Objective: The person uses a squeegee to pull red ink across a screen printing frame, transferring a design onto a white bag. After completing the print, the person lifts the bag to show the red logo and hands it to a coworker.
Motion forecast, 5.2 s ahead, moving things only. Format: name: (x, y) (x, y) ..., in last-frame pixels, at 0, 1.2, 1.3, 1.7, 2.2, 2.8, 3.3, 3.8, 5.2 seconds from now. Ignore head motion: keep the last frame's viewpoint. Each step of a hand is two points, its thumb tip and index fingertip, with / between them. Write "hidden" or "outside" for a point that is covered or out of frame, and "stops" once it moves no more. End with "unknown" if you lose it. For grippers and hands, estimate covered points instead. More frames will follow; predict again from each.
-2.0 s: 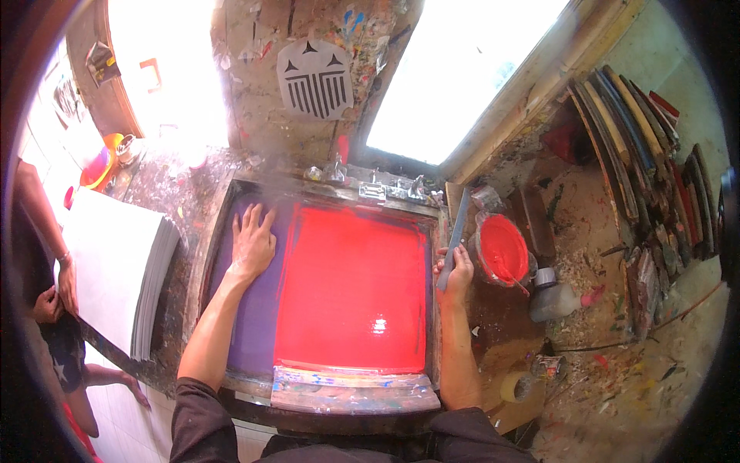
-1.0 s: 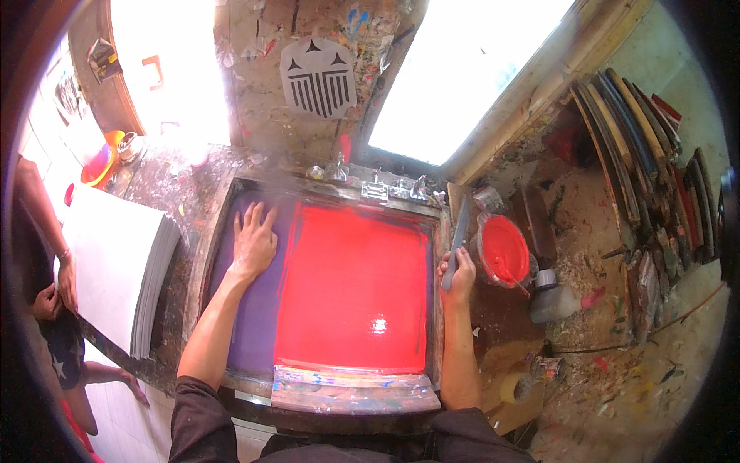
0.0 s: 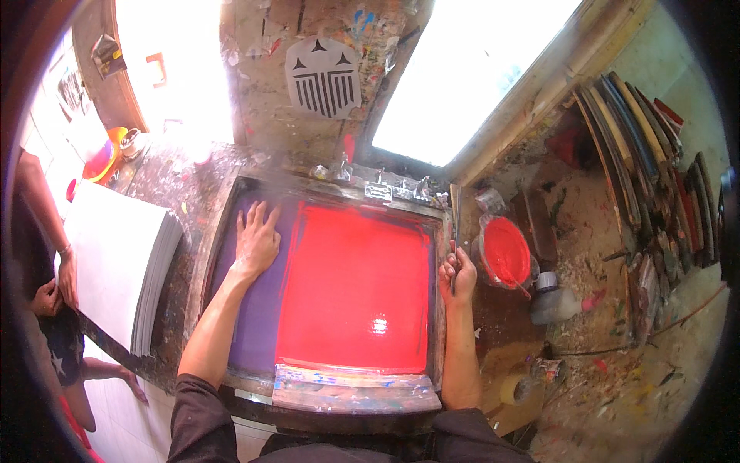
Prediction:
thin metal ruler: (454, 238) (448, 233) (451, 237) (452, 241) (467, 228) (450, 235) (444, 238) (463, 235) (455, 233)
right hand: (458, 247)/(451, 241) (451, 247)/(439, 242) (454, 247)/(440, 242) (451, 250)/(437, 243) (453, 246)/(441, 242) (445, 246)/(437, 243) (447, 246)/(433, 245) (452, 246)/(440, 243) (448, 246)/(433, 244)

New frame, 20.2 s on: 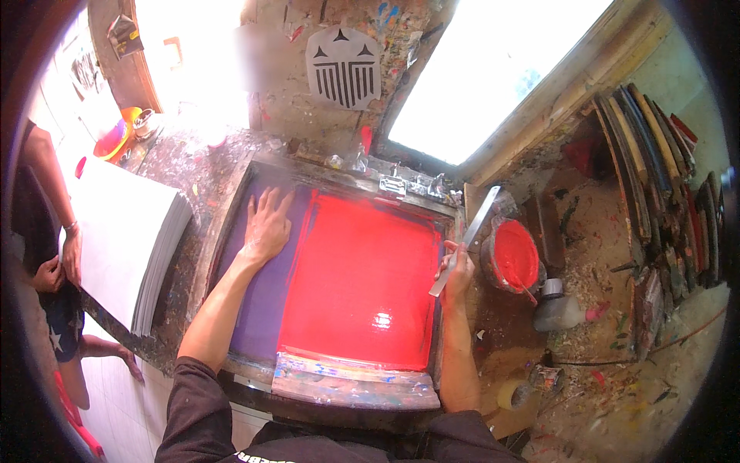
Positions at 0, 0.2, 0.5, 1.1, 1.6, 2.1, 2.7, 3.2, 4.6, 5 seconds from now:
thin metal ruler: (466, 241) (450, 241) (467, 246) (453, 240) (461, 240) (465, 243) (464, 240) (457, 237) (444, 236) (456, 236)
right hand: (460, 243)/(441, 244) (450, 243)/(432, 247) (469, 244)/(446, 243) (459, 243)/(436, 246) (464, 244)/(441, 245) (470, 245)/(450, 241) (470, 247)/(459, 248) (466, 247)/(455, 253) (457, 245)/(446, 254) (465, 245)/(454, 253)

